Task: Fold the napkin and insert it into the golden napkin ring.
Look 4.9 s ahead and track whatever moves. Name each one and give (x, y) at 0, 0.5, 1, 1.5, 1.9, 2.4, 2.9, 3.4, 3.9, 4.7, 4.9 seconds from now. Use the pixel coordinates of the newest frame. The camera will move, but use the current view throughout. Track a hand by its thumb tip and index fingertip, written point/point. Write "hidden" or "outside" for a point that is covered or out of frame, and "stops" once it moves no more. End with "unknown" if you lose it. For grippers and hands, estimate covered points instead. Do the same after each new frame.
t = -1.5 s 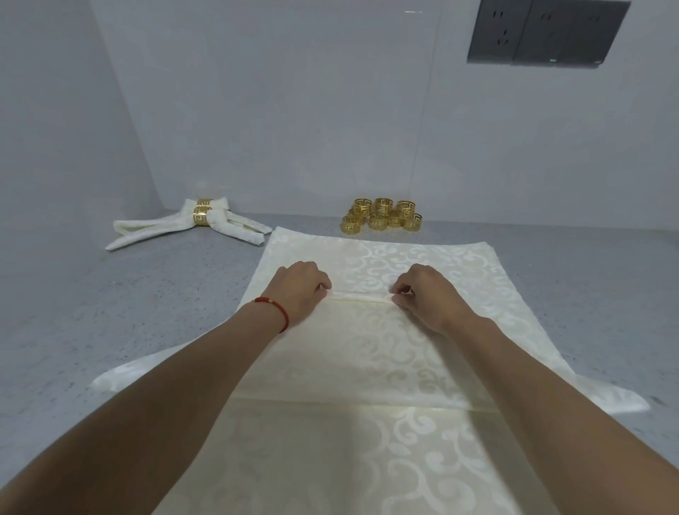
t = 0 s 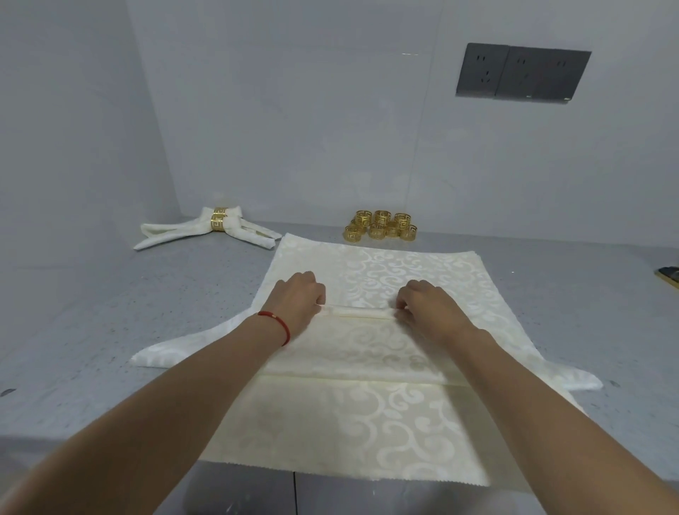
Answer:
cream patterned napkin: (361, 342) (358, 346) (360, 352) (359, 358) (358, 356) (359, 363) (360, 375) (343, 376) (343, 374) (324, 383) (359, 390)
left hand: (314, 300)/(319, 303) (308, 307)/(316, 306) (295, 325)/(309, 329) (293, 334)/(309, 338) (305, 334)/(314, 330) (294, 345)/(310, 338) (271, 384)/(296, 380) (303, 404)/(305, 391) (309, 354)/(298, 367) (323, 368)/(318, 373) (312, 379)/(317, 371)
right hand: (401, 306)/(402, 305) (410, 317)/(402, 318) (405, 335)/(404, 334) (416, 353)/(414, 351) (410, 343)/(409, 342) (415, 352)/(410, 349) (448, 394)/(425, 383) (352, 347)/(368, 331) (322, 363)/(333, 319) (321, 367)/(334, 320) (330, 361)/(335, 318)

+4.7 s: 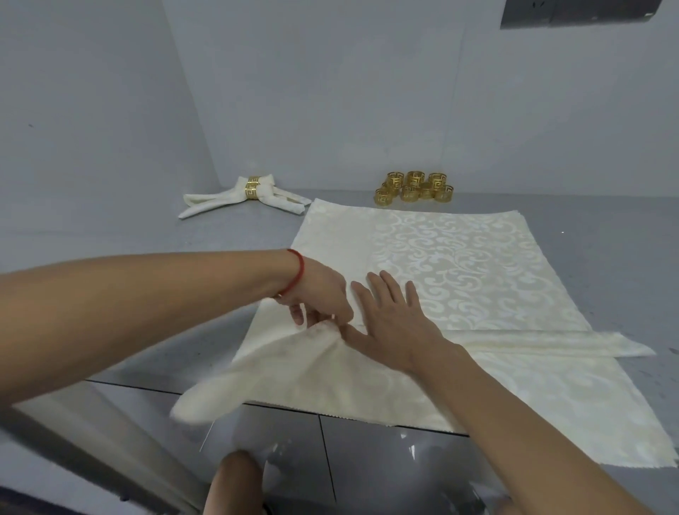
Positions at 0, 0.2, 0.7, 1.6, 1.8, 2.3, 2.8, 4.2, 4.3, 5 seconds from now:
cream patterned napkin: (345, 338) (379, 346) (411, 343) (399, 342) (392, 342) (387, 344) (388, 339) (396, 332) (400, 331) (397, 291)
left hand: (342, 323)/(339, 328) (331, 332)/(338, 326) (348, 341)/(346, 327) (367, 333)/(356, 328) (368, 333)/(358, 329) (371, 335)/(358, 333) (381, 334)/(348, 335) (389, 334)/(380, 312) (389, 333)/(379, 314) (375, 293)/(368, 282)
right hand: (341, 322)/(357, 280) (350, 317)/(359, 279) (347, 329)/(356, 278) (423, 328)/(434, 313) (415, 323)/(428, 324) (404, 341)/(423, 340) (405, 332)/(422, 331) (397, 325)/(396, 325) (399, 327)/(395, 325) (431, 229)/(424, 234)

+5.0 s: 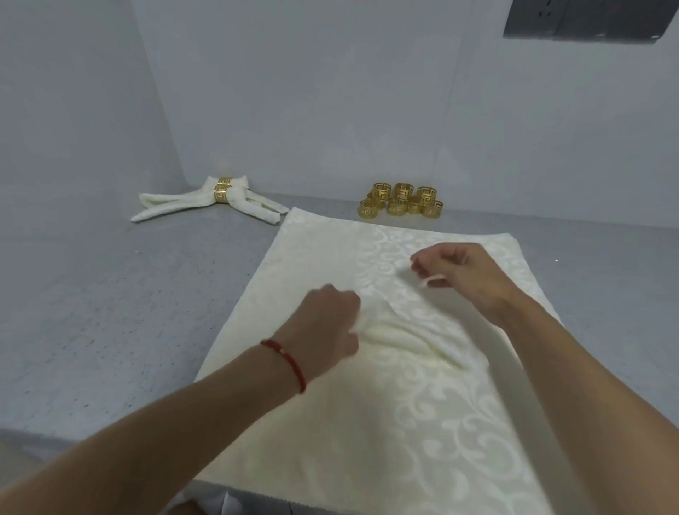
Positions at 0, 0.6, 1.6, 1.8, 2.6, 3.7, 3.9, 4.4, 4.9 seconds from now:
cream patterned napkin: (382, 329) (338, 242) (345, 233) (344, 234) (345, 245) (344, 244) (346, 243) (350, 257) (347, 256)
golden napkin ring: (382, 190) (379, 188) (406, 230) (395, 232) (374, 251) (364, 242) (364, 240) (365, 252) (362, 251)
left hand: (356, 330)/(347, 318) (321, 246)/(320, 245) (307, 264)/(302, 259) (313, 261)/(305, 257) (311, 264)/(308, 258) (320, 261)/(317, 258) (321, 259)/(318, 257) (323, 266)/(321, 263) (365, 269)/(357, 228)
right hand: (423, 256)/(414, 260) (383, 196)/(384, 183) (406, 237)/(412, 219) (391, 243)/(399, 215) (373, 267)/(373, 241) (373, 247)/(376, 247) (365, 240)/(366, 243) (362, 252)/(371, 266) (360, 256)/(365, 260)

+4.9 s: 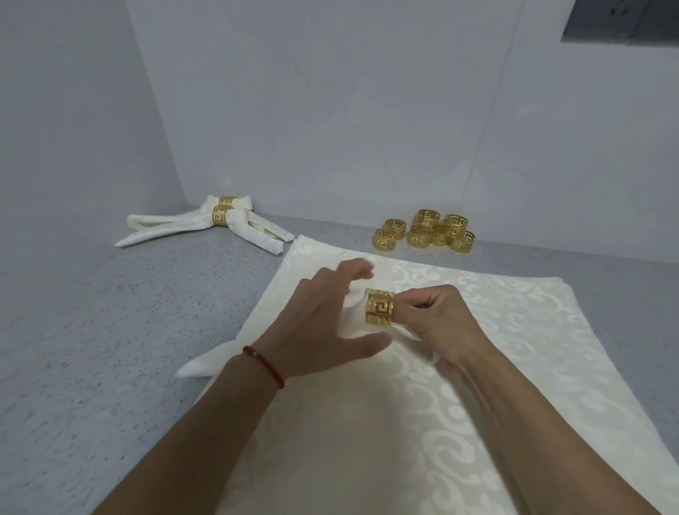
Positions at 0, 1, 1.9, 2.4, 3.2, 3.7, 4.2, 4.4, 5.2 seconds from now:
cream patterned napkin: (359, 308) (367, 293) (345, 429) (337, 432) (243, 354) (212, 260) (208, 229) stops
golden napkin ring: (379, 307) (375, 291) (348, 428) (346, 432) (244, 352) (215, 258) (211, 226) stops
left hand: (382, 333)/(374, 276) (350, 309)/(348, 272) (326, 410)/(329, 402) (332, 420)/(332, 377) (219, 331)/(229, 310) (175, 300)/(179, 293) (184, 310)/(193, 305) (185, 310)/(197, 306) (218, 325)/(216, 311)
right hand: (376, 310)/(382, 314) (405, 263)/(424, 282) (390, 415)/(389, 417) (342, 428)/(344, 401) (262, 355)/(266, 333) (220, 266)/(237, 259) (211, 227)/(226, 222) (215, 228)/(229, 222) (537, 366)/(532, 346)

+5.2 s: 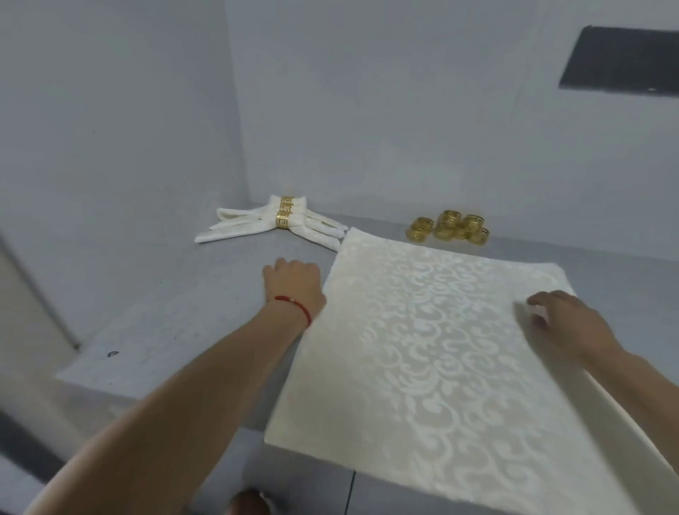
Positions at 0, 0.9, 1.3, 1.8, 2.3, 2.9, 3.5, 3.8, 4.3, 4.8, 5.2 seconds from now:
cream patterned napkin: (443, 334) (463, 338) (431, 341) (434, 348) (435, 362) (429, 363) (425, 355) (427, 352) (418, 349) (415, 350) (420, 347)
left hand: (313, 282)/(307, 274) (401, 343)/(408, 330) (365, 297)/(373, 284) (353, 488)/(449, 475) (381, 455)/(398, 462) (391, 285)/(381, 298) (397, 271)/(387, 265) (418, 285)/(425, 274) (416, 286)/(425, 275) (409, 256)/(411, 262) (419, 261)/(419, 266)
right hand: (536, 317)/(533, 304) (590, 354)/(589, 347) (558, 403)/(554, 381) outside/(467, 464) (548, 507)/(512, 498) (479, 310)/(504, 320) (438, 303)/(438, 287) (440, 302)/(445, 293) (433, 261)/(434, 262) (439, 272)/(426, 270) (434, 269)/(427, 271)

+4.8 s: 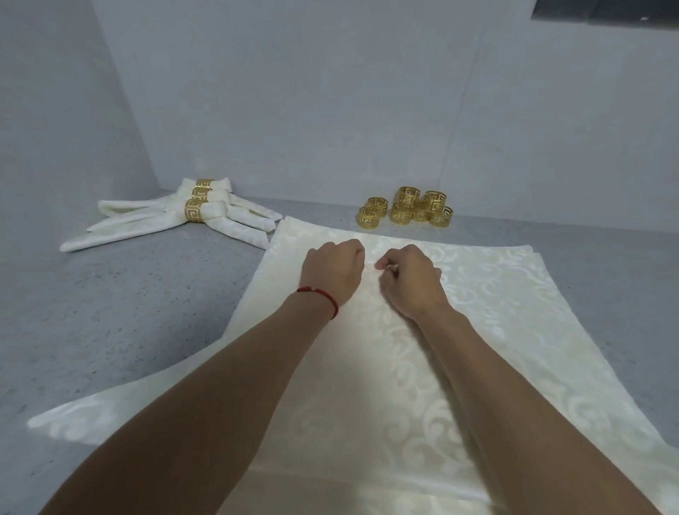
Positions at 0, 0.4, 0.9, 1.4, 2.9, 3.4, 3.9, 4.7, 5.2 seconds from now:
left hand: (354, 254)/(359, 261) (368, 259)/(370, 264) (354, 263)/(370, 272) (361, 267)/(369, 272) (350, 279)/(361, 284) (348, 286)/(354, 298) (336, 281)/(351, 288) (336, 290)/(342, 296) (335, 306)/(339, 308)
right hand: (394, 271)/(378, 269) (388, 268)/(380, 270) (397, 272)/(382, 274) (392, 272)/(384, 274) (399, 285)/(395, 288) (406, 296)/(401, 296) (415, 293)/(408, 290) (418, 303)/(410, 301) (414, 312)/(410, 309)

